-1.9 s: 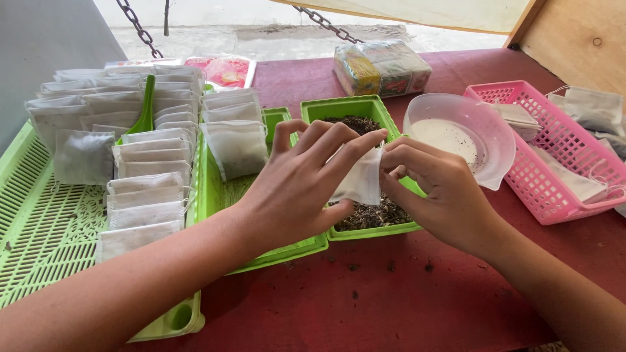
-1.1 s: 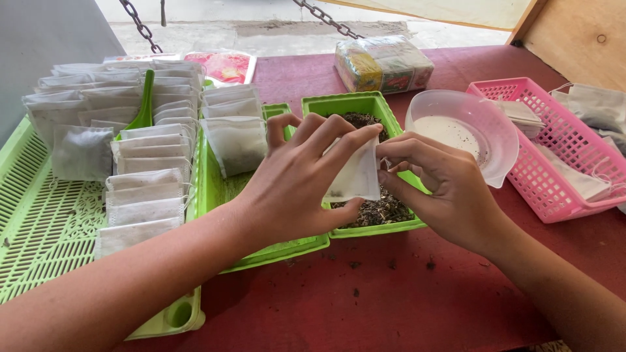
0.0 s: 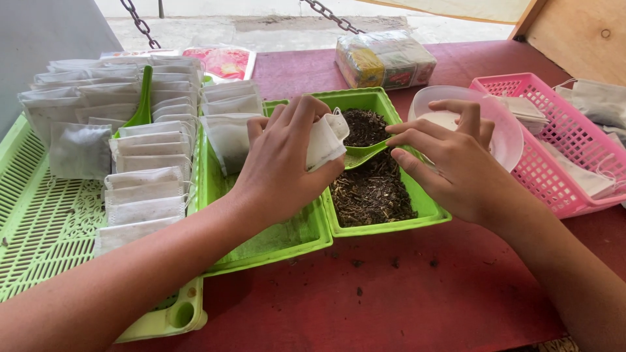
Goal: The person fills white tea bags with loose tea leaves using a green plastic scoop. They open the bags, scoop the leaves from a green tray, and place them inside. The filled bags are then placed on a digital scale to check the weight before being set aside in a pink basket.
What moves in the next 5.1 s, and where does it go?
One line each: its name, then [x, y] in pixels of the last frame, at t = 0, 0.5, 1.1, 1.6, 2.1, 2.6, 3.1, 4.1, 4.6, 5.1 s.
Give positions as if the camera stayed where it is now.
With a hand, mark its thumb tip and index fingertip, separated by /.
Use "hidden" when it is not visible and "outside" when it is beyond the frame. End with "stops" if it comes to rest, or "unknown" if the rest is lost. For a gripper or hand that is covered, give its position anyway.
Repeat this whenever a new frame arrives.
green plastic scoop: [370, 152] [379, 150] [368, 121] [372, 103] [381, 105] [380, 109] [375, 136] [373, 154] [372, 155] [386, 139]
left hand: [341, 163]/[326, 122] [354, 173]/[324, 130] [343, 174]/[326, 135] [336, 156]/[321, 127] [333, 151]/[318, 123] [335, 157]/[323, 124] [336, 163]/[325, 122] [334, 169]/[324, 126] [334, 169]/[323, 129] [334, 167]/[323, 135]
right hand: [394, 158]/[387, 152] [400, 154]/[397, 150] [396, 132]/[402, 126] [400, 114]/[395, 109] [409, 116]/[397, 106] [407, 114]/[395, 103] [391, 119]/[386, 116] [380, 132]/[379, 127] [381, 133]/[380, 128] [406, 103]/[400, 106]

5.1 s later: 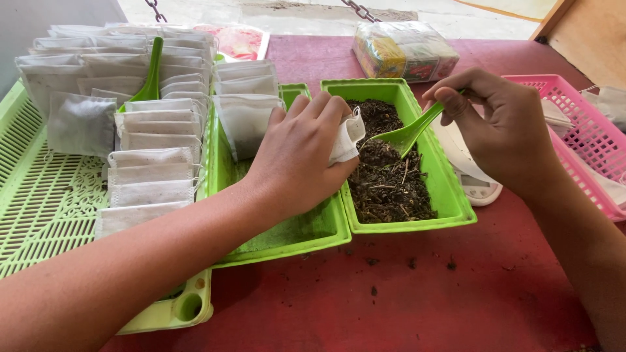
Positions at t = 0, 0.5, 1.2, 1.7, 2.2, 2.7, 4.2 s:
white drawstring tea bag: [346, 137] [348, 143] [359, 156] [345, 133] [333, 129] [360, 143] [392, 96]
green plastic scoop: [412, 132] [416, 125] [396, 140] [387, 121] [413, 97] [390, 176] [390, 176]
left hand: [354, 159]/[345, 124] [358, 168]/[347, 125] [369, 180]/[363, 133] [386, 141]/[371, 131] [326, 105]/[386, 112] [356, 126]/[402, 130] [377, 141]/[378, 114]
right hand: [437, 93]/[430, 97] [458, 76]/[449, 81] [398, 142]/[410, 121] [413, 134]/[433, 143] [430, 101]/[440, 109] [385, 171]/[387, 143] [396, 139]/[399, 125]

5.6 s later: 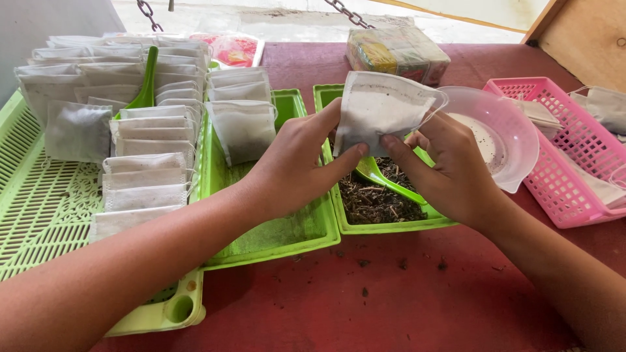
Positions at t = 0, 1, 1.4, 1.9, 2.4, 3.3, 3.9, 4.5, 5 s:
white drawstring tea bag: [383, 111] [389, 109] [387, 115] [387, 113] [391, 111] [386, 106] [381, 90] [376, 96] [359, 104]
left hand: [364, 149]/[359, 120] [369, 144]/[344, 134] [377, 153]/[369, 123] [371, 158]/[353, 139] [363, 153]/[351, 137] [364, 150]/[349, 135] [360, 147]/[348, 122] [361, 138]/[344, 128] [368, 144]/[360, 131]
right hand: [389, 139]/[387, 132] [395, 138]/[381, 119] [404, 128]/[392, 131] [404, 123]/[409, 126] [396, 145]/[399, 143] [396, 130]/[389, 115] [394, 135]/[395, 125] [384, 141]/[383, 136] [382, 148]/[390, 149]

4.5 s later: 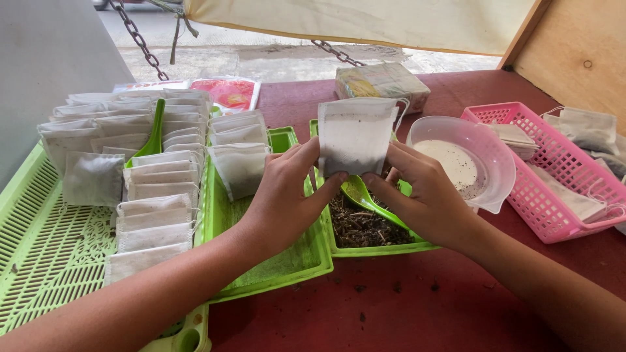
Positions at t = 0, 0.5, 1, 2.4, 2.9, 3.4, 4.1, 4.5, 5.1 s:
white drawstring tea bag: [355, 136] [342, 144] [357, 134] [367, 138] [360, 138] [362, 141] [365, 145] stops
left hand: [346, 173]/[329, 165] [351, 178]/[344, 167] [345, 178]/[324, 177] [344, 181]/[332, 177] [344, 182]/[332, 179] stops
right hand: [366, 174]/[365, 170] [365, 181]/[373, 180] [368, 176]/[365, 168] [373, 178]/[369, 170] [366, 180]/[363, 168] [371, 179]/[374, 181] [365, 178]/[369, 179] [366, 177]/[365, 169] [365, 183]/[363, 168]

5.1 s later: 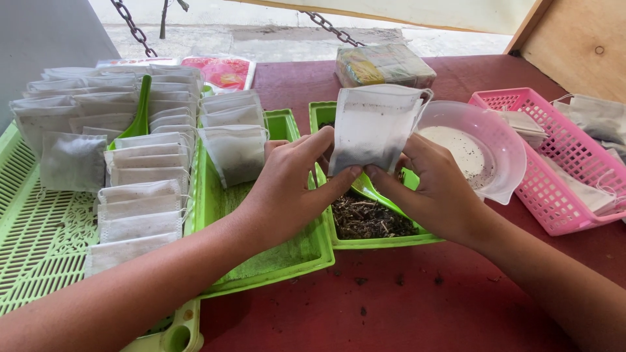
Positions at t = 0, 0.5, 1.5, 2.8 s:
white drawstring tea bag: [374, 128] [348, 111] [366, 121] [362, 129]
left hand: [356, 170]/[333, 168] [339, 153]/[328, 150] [351, 164]/[320, 164] [348, 164]/[324, 164]
right hand: [371, 169]/[369, 153] [373, 158]/[380, 167] [380, 152]/[371, 144] [375, 162]/[378, 161]

